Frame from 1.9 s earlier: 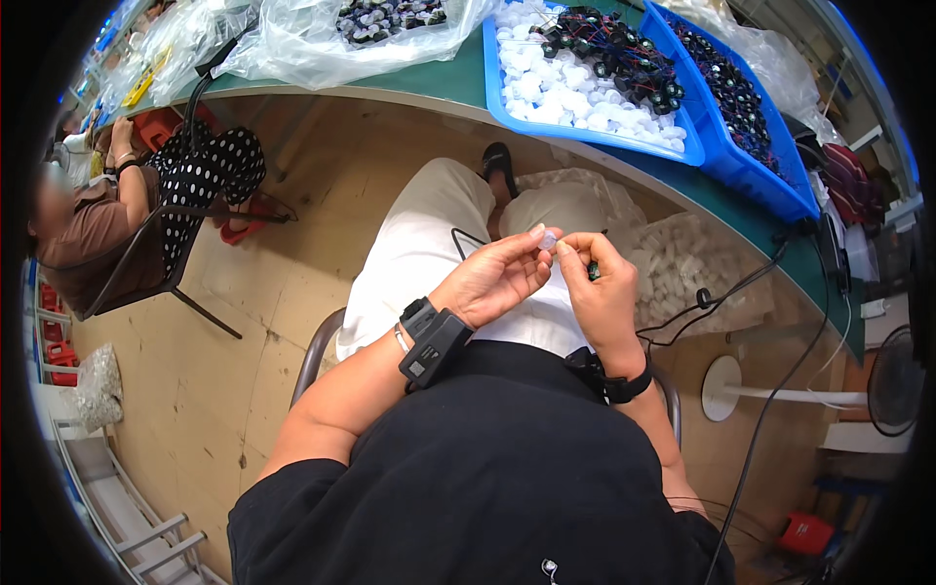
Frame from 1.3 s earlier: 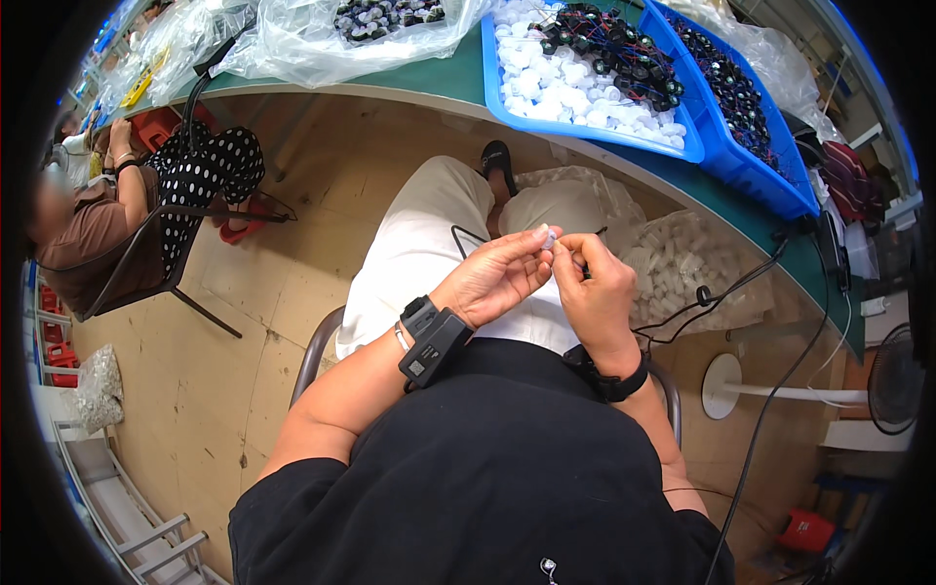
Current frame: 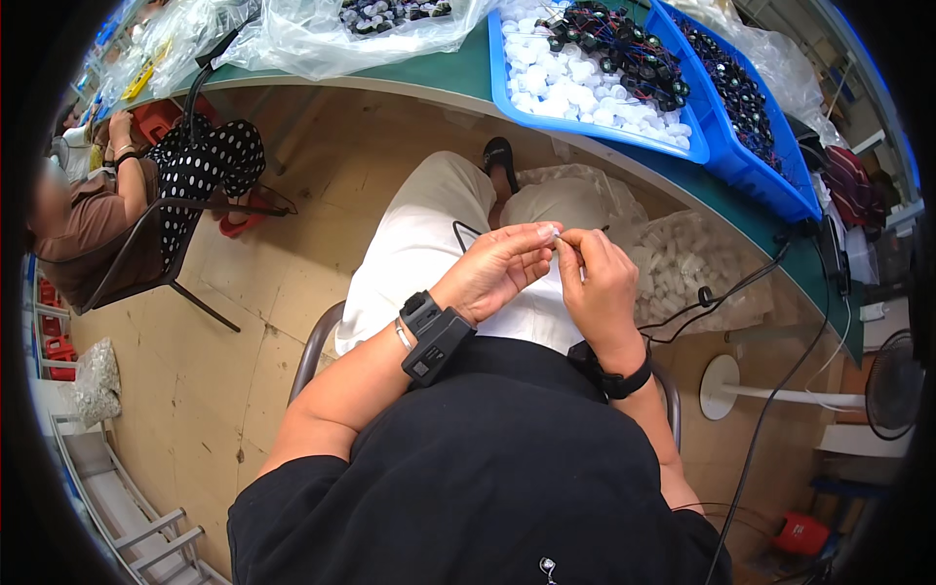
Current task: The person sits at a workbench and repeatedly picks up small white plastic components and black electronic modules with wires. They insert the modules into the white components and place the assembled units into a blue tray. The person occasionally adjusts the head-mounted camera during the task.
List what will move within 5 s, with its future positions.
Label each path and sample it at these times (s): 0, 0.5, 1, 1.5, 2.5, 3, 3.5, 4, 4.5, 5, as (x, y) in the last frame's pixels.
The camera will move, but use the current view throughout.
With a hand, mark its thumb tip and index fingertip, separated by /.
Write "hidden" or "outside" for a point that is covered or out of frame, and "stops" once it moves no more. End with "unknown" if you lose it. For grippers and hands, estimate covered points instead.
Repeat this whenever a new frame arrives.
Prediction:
left hand: (546, 230)/(559, 227) (550, 235)/(557, 228) (550, 234)/(558, 224) (542, 227)/(544, 226) (537, 231)/(539, 225) (544, 235)/(549, 231) (542, 234)/(546, 245) (540, 229)/(542, 234) (544, 229)/(552, 228) (533, 216)/(544, 240)
right hand: (563, 246)/(570, 244) (564, 246)/(571, 245) (563, 245)/(566, 243) (561, 245)/(567, 241) (546, 256)/(555, 237) (555, 248)/(555, 237) (545, 254)/(555, 241) (546, 257)/(556, 240) (548, 252)/(556, 236) (554, 253)/(559, 249)

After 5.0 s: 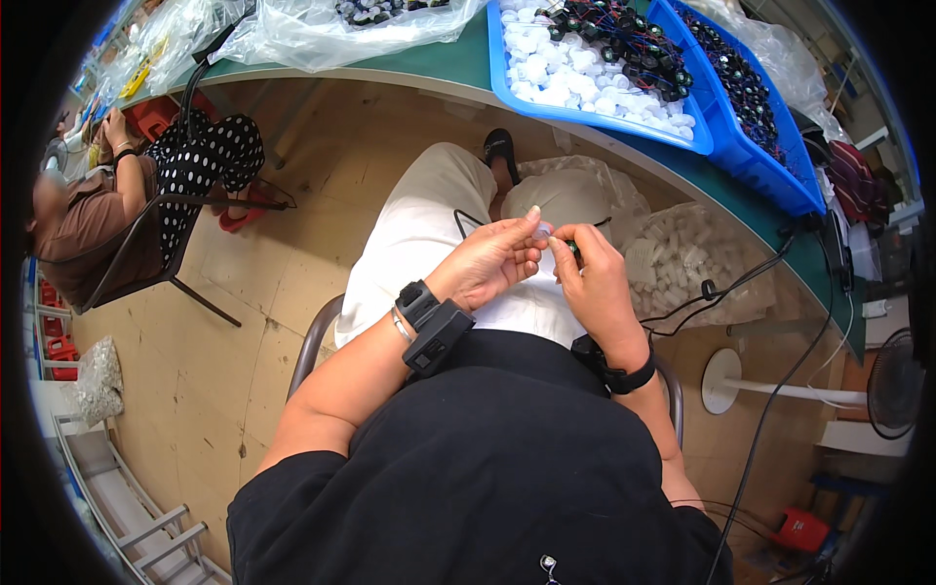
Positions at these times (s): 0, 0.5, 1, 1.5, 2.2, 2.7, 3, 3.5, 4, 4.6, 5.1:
black electronic module with wires: (573, 249) (575, 248) (575, 255) (576, 254) (575, 251) (572, 250) (575, 250) (572, 248) (569, 248) (554, 256) hidden
left hand: (533, 206)/(544, 231) (531, 208)/(542, 233) (534, 212)/(544, 233) (536, 213)/(543, 233) (534, 213)/(544, 234) (531, 210)/(539, 228) (532, 211)/(540, 230) (539, 220)/(547, 231) (555, 244)/(555, 230) (551, 246)/(543, 213) (558, 256)/(547, 241)

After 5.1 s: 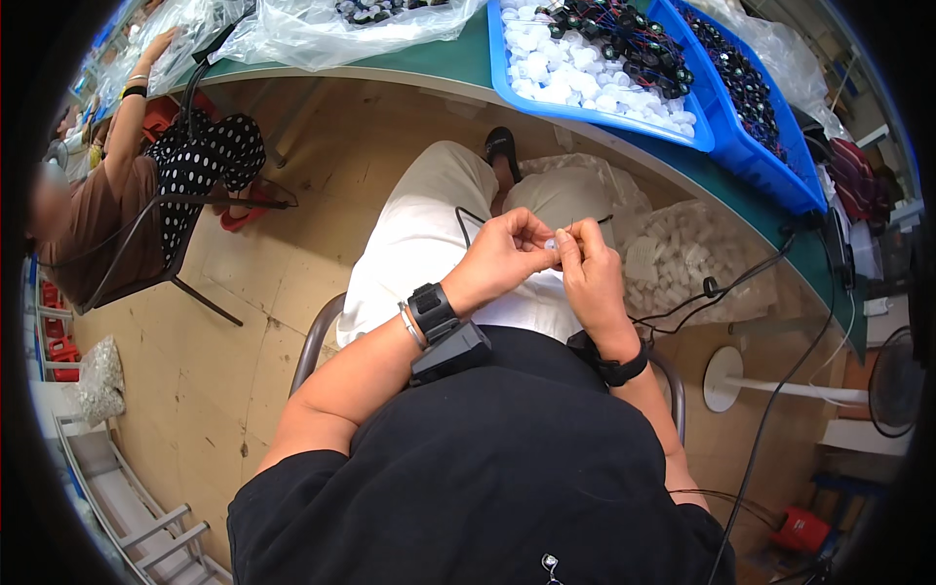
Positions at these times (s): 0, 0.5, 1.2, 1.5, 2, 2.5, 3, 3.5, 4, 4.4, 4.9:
small white plastic cap: (550, 244) (548, 237) (555, 241) (548, 232) (546, 238) (547, 239) (548, 241) (553, 243) (551, 246) (558, 233) (549, 200)
black electronic module with wires: hidden hidden hidden (565, 235) hidden hidden hidden (554, 258) (547, 253) (557, 243) (541, 205)
left hand: (559, 254)/(548, 239) (557, 247)/(544, 233) (560, 249)/(558, 234) (554, 240)/(552, 227) (552, 245)/(549, 232) (550, 243)/(551, 236) (551, 242)/(551, 237) (554, 247)/(553, 240) (557, 260)/(550, 239) (550, 237)/(555, 228) (541, 207)/(548, 192)
right hand: (562, 234)/(568, 240) (561, 233)/(558, 235) (567, 228)/(574, 233) (581, 220)/(573, 218) (564, 236)/(559, 234) (568, 236)/(560, 232) (570, 236)/(564, 232) (574, 233)/(573, 234) (562, 235)/(562, 236) (573, 227)/(572, 230) (561, 194)/(550, 196)

